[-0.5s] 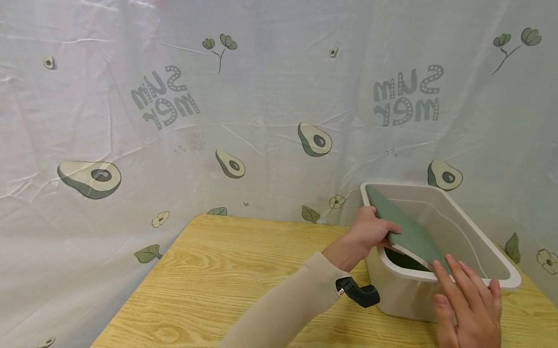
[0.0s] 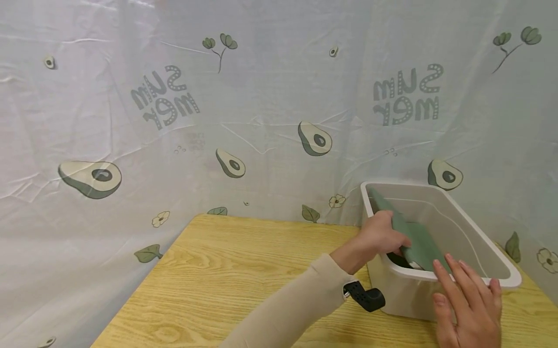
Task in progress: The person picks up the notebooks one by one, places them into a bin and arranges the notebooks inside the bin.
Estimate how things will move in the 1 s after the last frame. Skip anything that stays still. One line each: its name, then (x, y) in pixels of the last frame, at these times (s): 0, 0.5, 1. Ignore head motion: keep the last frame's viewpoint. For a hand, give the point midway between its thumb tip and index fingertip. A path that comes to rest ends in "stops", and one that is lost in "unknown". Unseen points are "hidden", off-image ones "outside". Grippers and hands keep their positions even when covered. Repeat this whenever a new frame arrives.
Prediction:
left hand: (399, 236) (412, 228) unknown

